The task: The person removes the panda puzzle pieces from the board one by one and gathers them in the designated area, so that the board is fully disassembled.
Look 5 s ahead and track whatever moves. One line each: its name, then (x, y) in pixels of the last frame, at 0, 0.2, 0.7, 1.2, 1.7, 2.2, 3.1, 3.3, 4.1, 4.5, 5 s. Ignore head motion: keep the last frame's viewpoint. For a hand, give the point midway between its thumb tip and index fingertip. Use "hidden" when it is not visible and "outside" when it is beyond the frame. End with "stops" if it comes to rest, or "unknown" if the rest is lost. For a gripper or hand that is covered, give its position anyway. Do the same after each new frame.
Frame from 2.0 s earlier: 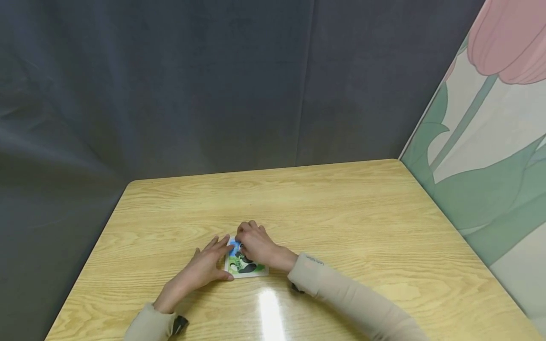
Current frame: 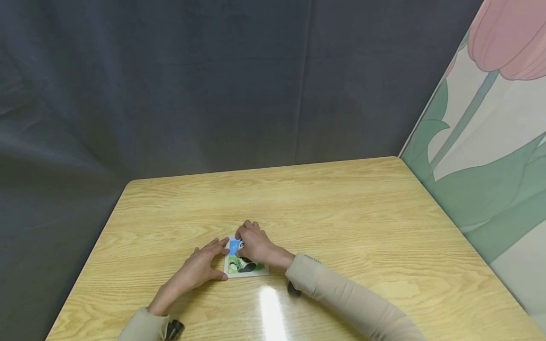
mostly blue sky puzzle piece: (235, 245) (233, 245) (233, 245) (234, 245) (234, 245) (234, 244) (232, 244) (233, 243) (266, 228) (276, 227) (278, 226)
right hand: (242, 247) (242, 249) (241, 248) (240, 247) (240, 248) (240, 247) (240, 244) (241, 243) (275, 230) (285, 230) (286, 229)

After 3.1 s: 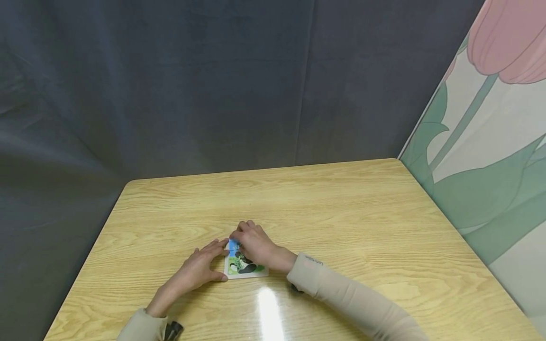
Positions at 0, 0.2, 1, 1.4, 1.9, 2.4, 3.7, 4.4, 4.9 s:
mostly blue sky puzzle piece: (233, 245) (233, 244) (267, 229) (277, 228) (279, 227) (276, 226) stops
right hand: (240, 244) (242, 244) (276, 232) (285, 231) (286, 230) (284, 230) (282, 230) (281, 226) (267, 231)

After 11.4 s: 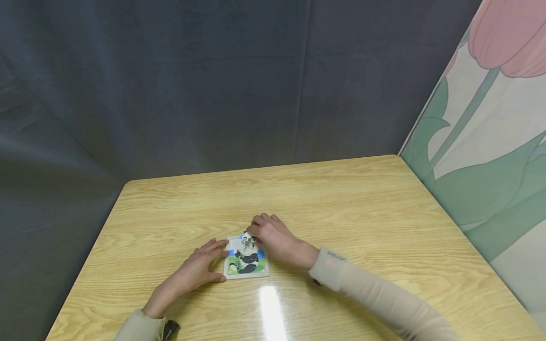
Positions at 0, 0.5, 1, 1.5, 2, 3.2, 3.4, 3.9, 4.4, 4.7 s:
black and white panda face puzzle piece: (248, 239) (258, 232) (270, 230) (283, 223) (291, 222) (300, 220) stops
right hand: (258, 237) (270, 231) (281, 229) (294, 222) (302, 221) (310, 220) (311, 220) (311, 220) (311, 220) (308, 217)

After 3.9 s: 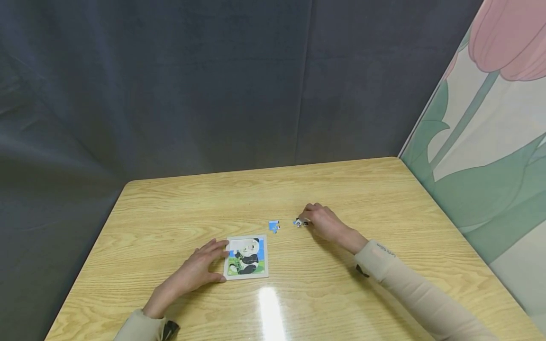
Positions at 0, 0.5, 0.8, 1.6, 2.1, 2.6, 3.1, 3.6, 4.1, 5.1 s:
right hand: (311, 222) (311, 221) (308, 218) (269, 243) (265, 246) (266, 248) (267, 247) (266, 245) (265, 244) (272, 239)

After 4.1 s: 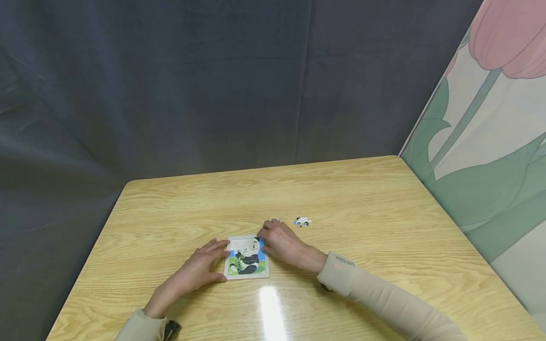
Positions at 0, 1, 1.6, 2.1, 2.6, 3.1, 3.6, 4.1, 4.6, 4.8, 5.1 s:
blue puzzle piece with panda ear: (258, 243) (264, 239) (278, 230) (294, 223) (308, 222) (320, 219) (328, 219) (328, 220) (329, 220) (328, 220) hidden
right hand: (266, 243) (272, 239) (285, 230) (301, 225) (316, 223) (327, 220) (335, 221) stops

